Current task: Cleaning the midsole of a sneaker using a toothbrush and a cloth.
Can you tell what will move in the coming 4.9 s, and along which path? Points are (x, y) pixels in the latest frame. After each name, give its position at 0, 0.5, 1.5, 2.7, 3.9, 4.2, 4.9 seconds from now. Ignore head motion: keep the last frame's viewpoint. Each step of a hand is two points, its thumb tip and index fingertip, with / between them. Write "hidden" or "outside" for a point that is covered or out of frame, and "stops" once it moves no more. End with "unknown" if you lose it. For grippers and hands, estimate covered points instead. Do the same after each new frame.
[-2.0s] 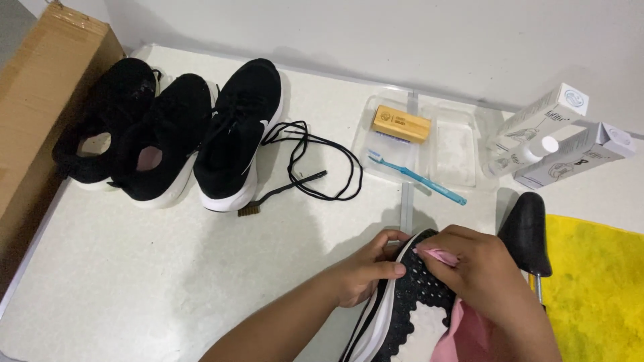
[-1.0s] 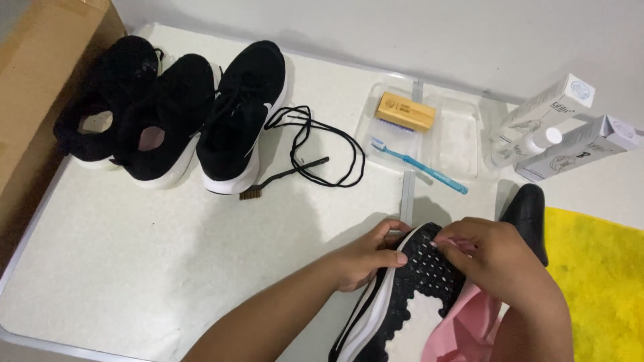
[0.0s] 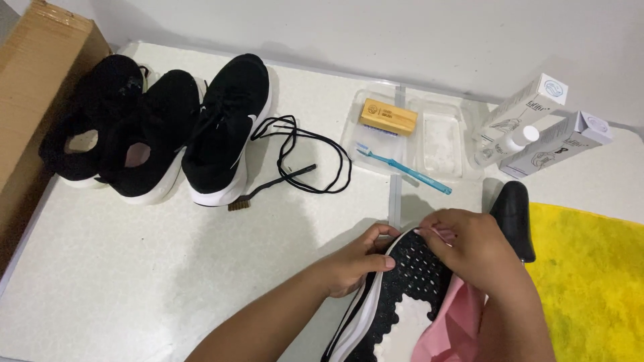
right hand: (423, 233)/(422, 233) (431, 256)/(426, 255) (432, 247)/(426, 245) (439, 260)/(428, 259) (429, 251)/(420, 257) (430, 248)/(424, 249) (413, 237)/(404, 239)

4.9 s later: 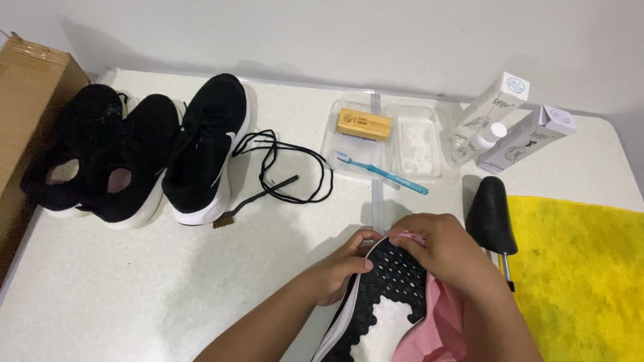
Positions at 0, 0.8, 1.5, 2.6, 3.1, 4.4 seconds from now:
pink cloth: (438, 326) (437, 332) (436, 332) (438, 332) (428, 337) (428, 341)
right hand: (395, 238)/(387, 240) (402, 252)/(389, 252) (419, 252)/(395, 250) (396, 264)/(394, 256) (392, 276)/(389, 266) (399, 281)/(398, 266)

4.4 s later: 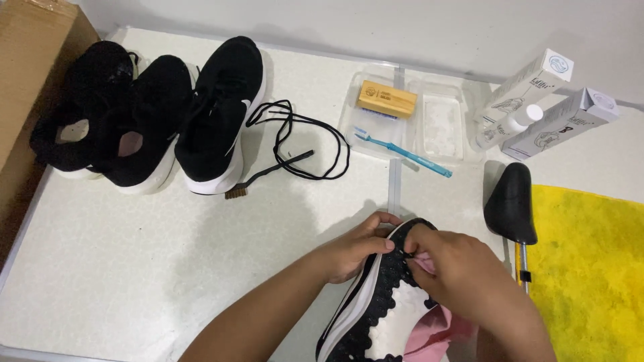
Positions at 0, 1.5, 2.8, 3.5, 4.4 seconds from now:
black sneaker with black and white sole: (394, 306) (387, 302) (382, 297) stops
pink cloth: (441, 328) (440, 319) (442, 309) (443, 313) (434, 319)
left hand: (392, 244)/(400, 224) (390, 238)/(394, 215) (380, 237)/(390, 214) stops
right hand: (413, 266)/(413, 251) (427, 264)/(424, 253) (447, 266)/(445, 254) (446, 265)/(447, 256) (437, 274)/(438, 262)

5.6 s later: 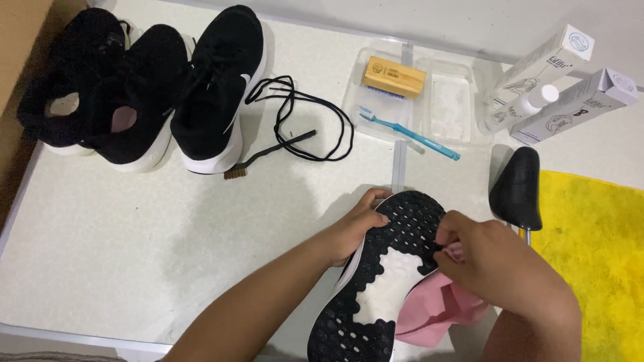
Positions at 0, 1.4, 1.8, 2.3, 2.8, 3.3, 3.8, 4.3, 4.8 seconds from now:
pink cloth: (440, 303) (444, 296) (444, 298) (446, 300) (448, 293) (449, 294) (452, 289) stops
right hand: (440, 255)/(446, 245) (454, 242)/(460, 239) (454, 255)/(453, 242) (450, 249)/(450, 240) (446, 233)/(452, 223) (447, 236)/(453, 222) (456, 240)/(464, 229) (448, 239)/(457, 229) (451, 233)/(462, 226)

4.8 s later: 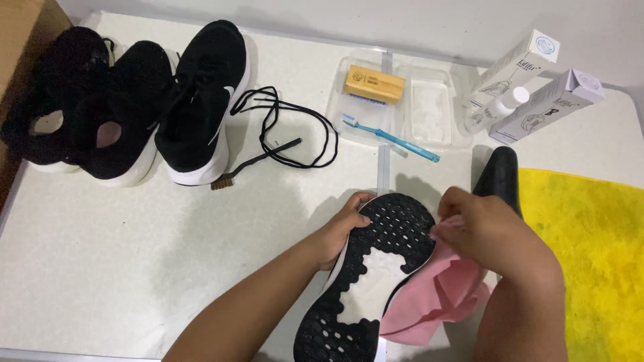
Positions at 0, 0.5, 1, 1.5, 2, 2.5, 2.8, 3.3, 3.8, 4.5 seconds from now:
right hand: (435, 232)/(445, 225) (433, 229)/(444, 221) (435, 222)/(445, 217) (425, 230)/(434, 221) (418, 233)/(428, 225) (432, 230)/(423, 227) (425, 229)/(421, 226) (423, 226)/(449, 243) (423, 225)/(422, 227) (416, 227)/(415, 227)

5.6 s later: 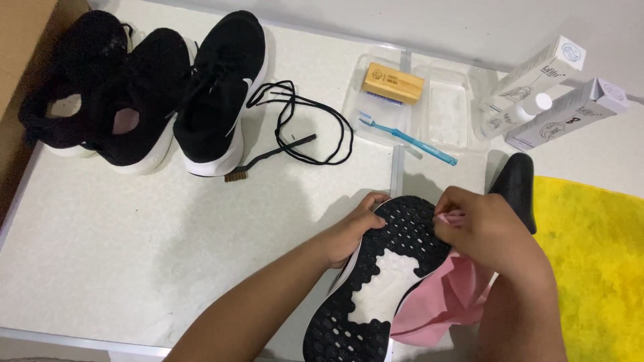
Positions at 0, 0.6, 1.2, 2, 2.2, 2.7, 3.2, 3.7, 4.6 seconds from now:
pink cloth: (443, 295) (456, 287) (456, 296) (452, 294) (452, 298) (453, 294) stops
right hand: (440, 227)/(439, 225) (458, 225)/(463, 222) (450, 237)/(453, 240) (457, 239)/(463, 243) (449, 244)/(460, 249) (445, 232)/(448, 235) (447, 234)/(449, 238) (448, 228)/(452, 230) (441, 223)/(438, 224)

